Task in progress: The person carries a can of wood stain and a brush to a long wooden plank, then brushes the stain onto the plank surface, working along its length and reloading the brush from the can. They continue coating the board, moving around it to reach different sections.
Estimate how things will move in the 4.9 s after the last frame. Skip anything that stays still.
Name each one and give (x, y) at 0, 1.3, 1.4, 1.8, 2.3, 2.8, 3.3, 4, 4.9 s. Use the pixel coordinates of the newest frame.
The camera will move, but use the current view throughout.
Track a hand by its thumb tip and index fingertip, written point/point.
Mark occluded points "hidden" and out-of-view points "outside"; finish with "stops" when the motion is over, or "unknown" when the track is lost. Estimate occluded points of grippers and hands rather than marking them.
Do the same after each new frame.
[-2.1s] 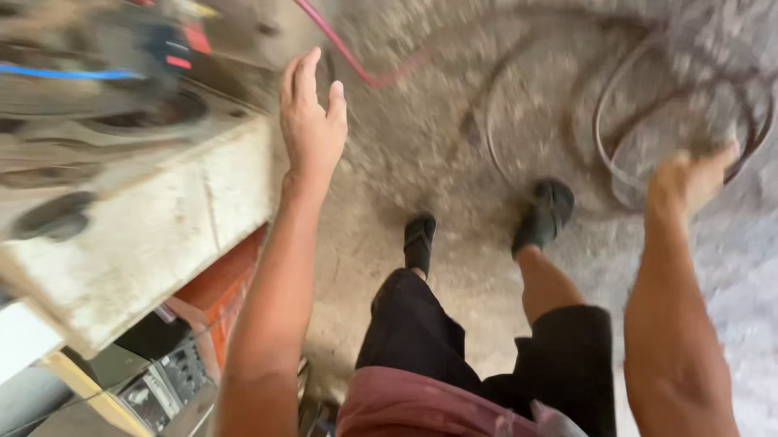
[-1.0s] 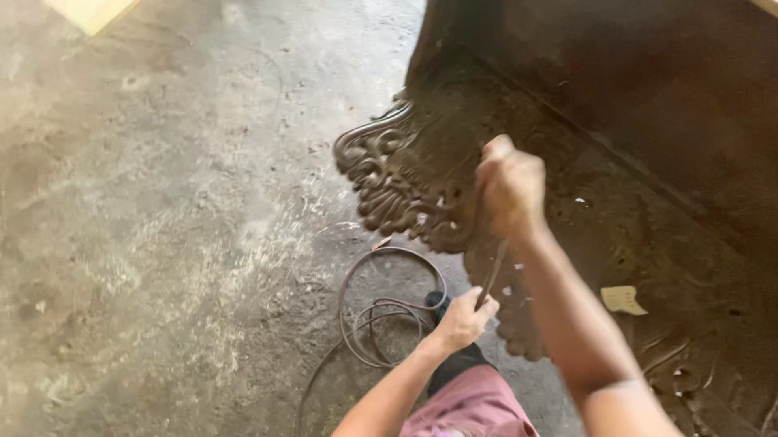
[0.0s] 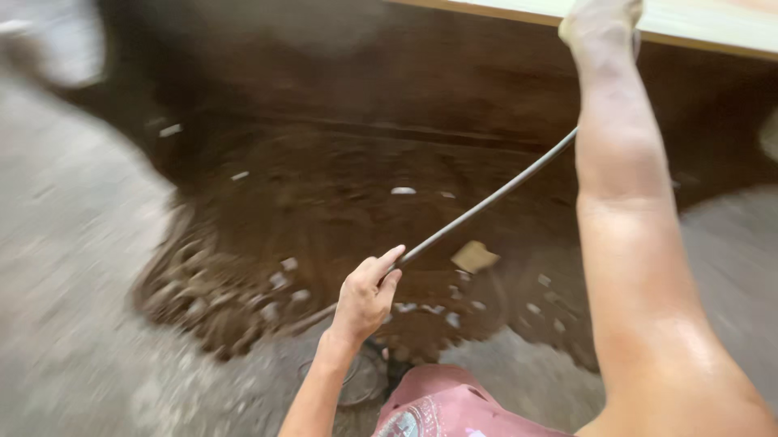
long reddish-brown air hose: (468, 216) (537, 245) (513, 242) (386, 412) (317, 426) (329, 410) (297, 403) (358, 400) (358, 400)
left hand: (399, 272)/(402, 247) (587, 318)/(595, 296) (547, 332)/(558, 308) outside outside outside outside outside (729, 372)/(724, 348)

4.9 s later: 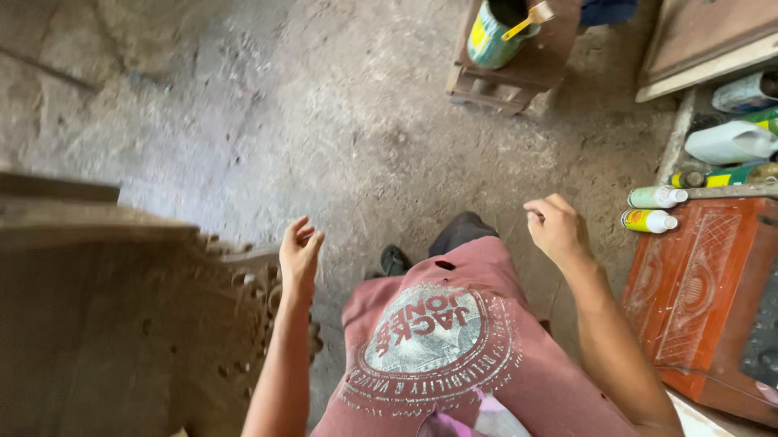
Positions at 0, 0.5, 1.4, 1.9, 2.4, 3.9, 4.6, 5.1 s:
green and yellow stain can: (498, 30) (498, 30) outside outside outside outside outside outside
yellow-handled paintbrush: (526, 22) (526, 22) outside outside outside outside outside outside
left hand: (321, 235)/(304, 219) (458, 38)/(441, 22) outside outside outside outside outside outside
right hand: (531, 214)/(528, 207) (526, 64)/(523, 53) outside outside outside outside outside outside

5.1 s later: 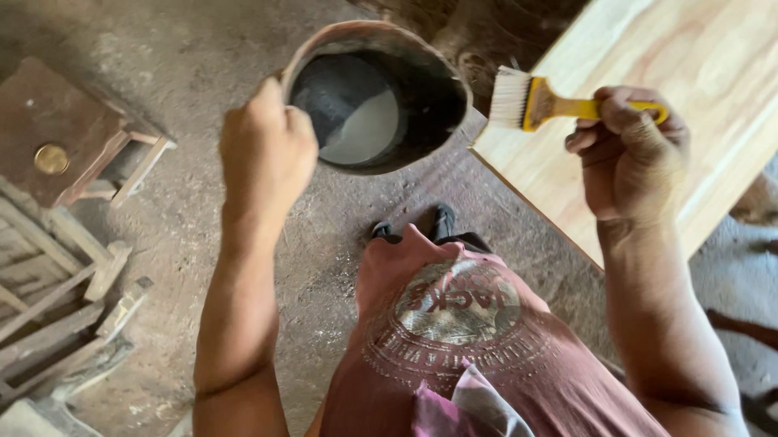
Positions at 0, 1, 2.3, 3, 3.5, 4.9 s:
green and yellow stain can: (374, 97) (347, 161) (349, 163) (325, 169) (354, 248) (473, 293)
yellow-handled paintbrush: (571, 107) (646, 89) (648, 50) (687, 89) (694, 147) (679, 272)
left hand: (289, 107)/(291, 102) (291, 180)/(300, 160) (292, 180)/(296, 152) (275, 195)/(283, 186) (294, 310)/(281, 289) (398, 341)/(393, 353)
right hand: (618, 103)/(613, 99) (652, 77)/(644, 81) (646, 52)/(639, 54) (661, 104)/(654, 104) (716, 156)/(712, 148) (726, 261)/(713, 266)

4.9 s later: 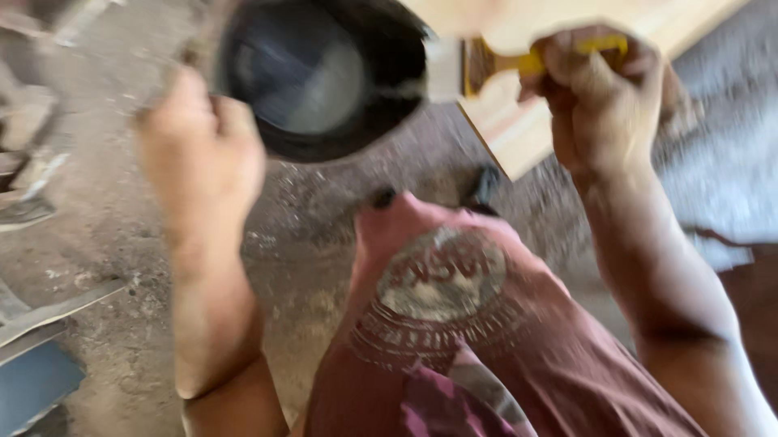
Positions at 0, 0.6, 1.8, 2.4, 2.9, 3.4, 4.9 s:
green and yellow stain can: (319, 73) (307, 128) (183, 148) (303, 136) (329, 93) (395, 66) (499, 58)
yellow-handled paintbrush: (520, 63) (544, 137) (610, 58) (515, 86) (551, 72) outside hidden
left hand: (220, 96)/(214, 109) (230, 158)/(241, 145) (88, 216)/(111, 202) (193, 184)/(231, 183) (253, 161)/(256, 152) (352, 141)/(351, 147) (452, 100)/(423, 44)
right hand: (562, 45)/(550, 54) (562, 131)/(559, 128) (621, 51)/(610, 58) (528, 74)/(523, 76) (579, 57)/(575, 52) (653, 5)/(645, 19) (475, 76)/(473, 79)

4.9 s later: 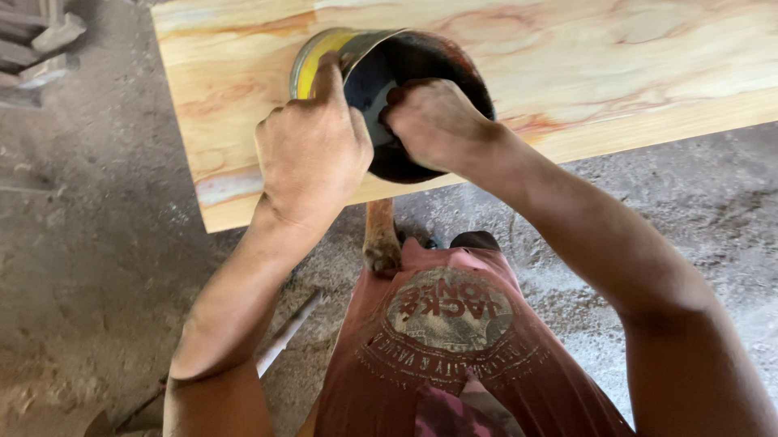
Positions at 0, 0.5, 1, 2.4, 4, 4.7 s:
green and yellow stain can: (389, 97) (433, 78) (440, 67) (463, 53) (79, 102) outside
yellow-handled paintbrush: hidden (553, 84) (622, 71) (533, 167) outside outside
left hand: (343, 110)/(328, 56) (352, 65)/(355, 32) (358, 40)/(368, 14) (440, 85)/(424, 52) (86, 199)/(57, 210) (52, 225)/(3, 238)
right hand: (407, 124)/(407, 126) (572, 74)/(566, 69) (656, 69)/(649, 67) (550, 174)/(545, 174) outside outside

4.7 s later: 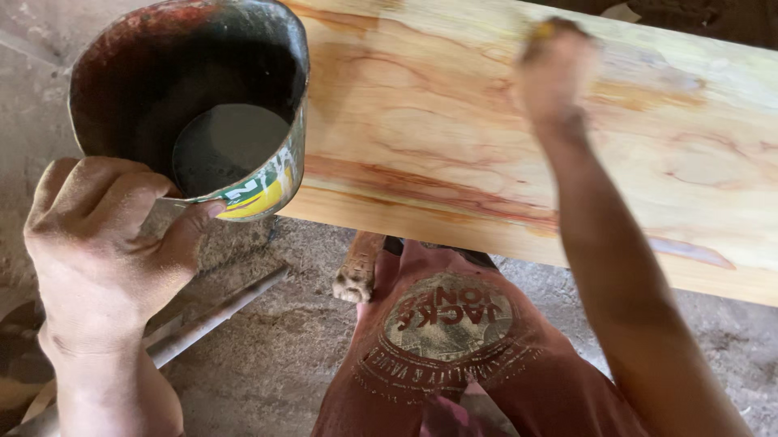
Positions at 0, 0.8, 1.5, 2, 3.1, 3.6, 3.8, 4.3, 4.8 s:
green and yellow stain can: (192, 109) (90, 149) (210, 104) (302, 118) (251, 93) (211, 96) (248, 98) (313, 131) (382, 107)
yellow-handled paintbrush: (543, 33) (370, 0) outside hidden hidden hidden outside (367, 158) (488, 84)
left hand: (201, 203)/(163, 208) (123, 241)/(72, 238) (190, 185)/(171, 185) (300, 203)/(288, 194) (241, 163)/(209, 153) (207, 189)/(176, 182) (216, 187)/(192, 188) (298, 211)/(289, 197) (346, 184)/(344, 169)
right hand: (547, 43)/(545, 39) outside outside (346, 124)/(355, 131) unknown

